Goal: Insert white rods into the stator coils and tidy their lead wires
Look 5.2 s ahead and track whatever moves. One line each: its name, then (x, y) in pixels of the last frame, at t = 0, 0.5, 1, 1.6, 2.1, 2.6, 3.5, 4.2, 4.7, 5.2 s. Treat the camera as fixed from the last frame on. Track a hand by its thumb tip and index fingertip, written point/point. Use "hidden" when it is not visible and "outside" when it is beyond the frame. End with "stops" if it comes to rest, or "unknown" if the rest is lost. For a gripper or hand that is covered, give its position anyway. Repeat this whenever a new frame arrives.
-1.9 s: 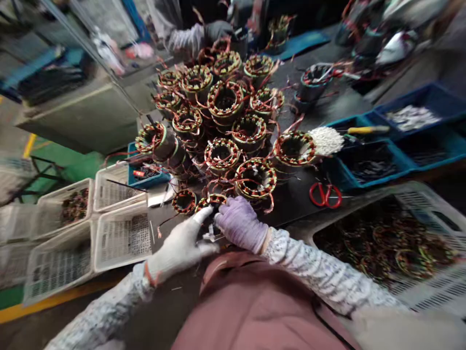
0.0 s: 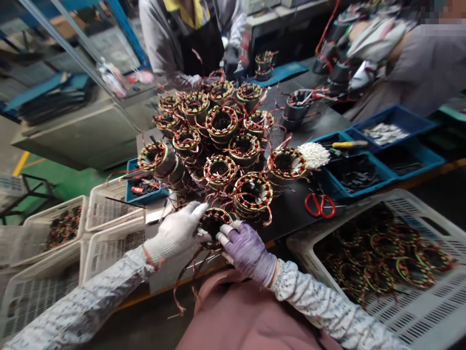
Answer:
copper-wound stator with lead wires: (216, 226) (216, 224) (211, 224) (177, 214) (182, 205) stops
copper-wound stator with lead wires: hidden hidden hidden (209, 227) (213, 226) (220, 229) (220, 228) (220, 225) (216, 231) (203, 227)
left hand: (205, 227)/(209, 206) (223, 238)/(223, 244) (221, 255)/(224, 246) (182, 228)/(188, 226) (193, 222)/(203, 213) (228, 221)/(222, 218) (229, 237)/(230, 227) (235, 233)/(230, 237) (226, 256)/(226, 253) (218, 258)/(221, 253)
right hand: (221, 251)/(216, 236) (224, 252)/(219, 237) (184, 225)/(179, 219) (233, 238)/(227, 228) (212, 230)/(210, 228) (240, 229)/(229, 220) (234, 228)/(238, 230) (236, 231)/(232, 223) (239, 225)/(232, 216) (219, 224)/(210, 210)

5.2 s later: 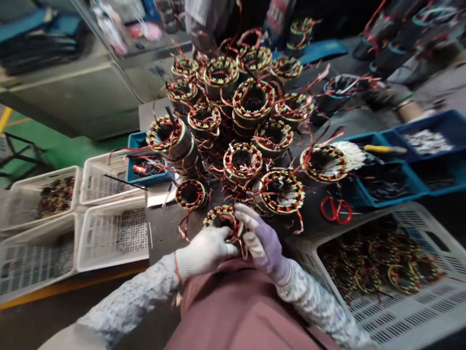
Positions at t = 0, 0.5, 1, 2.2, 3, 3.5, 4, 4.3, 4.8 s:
copper-wound stator with lead wires: (224, 227) (184, 187) (185, 188) (185, 188) (185, 188) (185, 188) hidden hidden hidden
copper-wound stator with lead wires: hidden (229, 226) (227, 227) (234, 224) (230, 225) (226, 227) (180, 196) (176, 182) (175, 181)
left hand: (236, 261)/(237, 253) (194, 204)/(197, 201) (225, 238)/(229, 241) (235, 228)/(232, 230) (244, 254)/(241, 258) (233, 247)/(238, 244) (197, 228)/(198, 224) (186, 205)/(185, 200) (231, 219)/(232, 215)
right hand: (248, 228)/(235, 209) (232, 225)/(236, 220) (228, 220)/(231, 219) (234, 248)/(235, 232) (236, 241)/(234, 233) (212, 221)/(209, 213) (253, 233)/(247, 225) (237, 227)/(234, 221) (241, 234)/(239, 220)

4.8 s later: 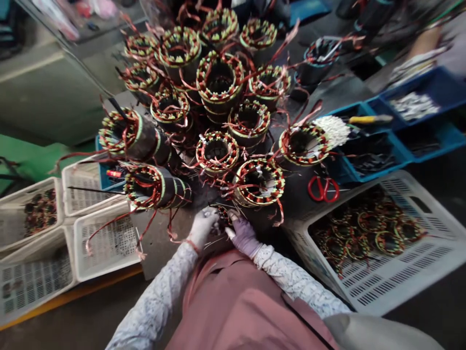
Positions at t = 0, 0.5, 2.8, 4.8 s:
copper-wound stator with lead wires: (221, 218) (233, 220) (135, 179) (135, 179)
left hand: (216, 215)/(218, 211) (230, 220)/(227, 214) (216, 241)/(219, 240) (206, 173)/(207, 170)
right hand: (229, 228)/(227, 214) (229, 237)/(227, 226) (207, 214)/(203, 211) (199, 189)/(201, 185)

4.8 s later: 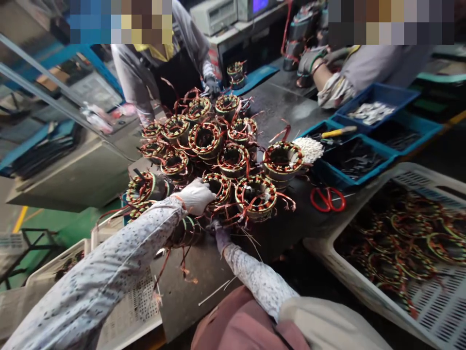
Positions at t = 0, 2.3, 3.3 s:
stack of copper-wound stators: (216, 191) (215, 243) (214, 244)
left hand: (206, 207)/(208, 203) (233, 266)/(225, 259) (226, 263)/(223, 252)

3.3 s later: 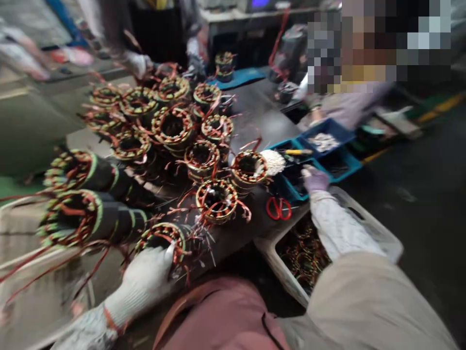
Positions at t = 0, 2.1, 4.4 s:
stack of copper-wound stators: (165, 247) (162, 249) (151, 255)
left hand: (172, 270)/(172, 257) (149, 323)/(157, 292) (152, 281)/(157, 269)
right hand: (304, 166)/(303, 166) (297, 178)/(300, 184) (300, 166)/(310, 179)

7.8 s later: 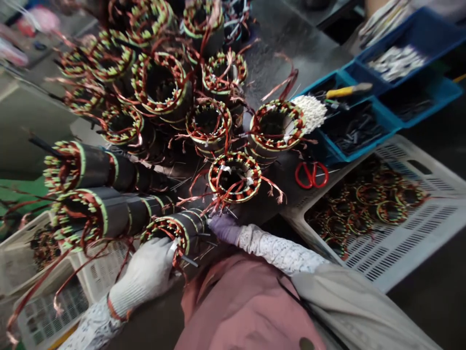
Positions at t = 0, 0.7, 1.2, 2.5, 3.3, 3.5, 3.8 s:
stack of copper-wound stators: (169, 239) (168, 242) (168, 241) (184, 254) (178, 247) (172, 250) (173, 248)
left hand: (170, 266)/(179, 247) (172, 266)/(179, 250) (170, 266)/(178, 250) (176, 245)/(180, 233) (184, 252)/(180, 259) (175, 272)/(181, 261) (165, 278)/(172, 273)

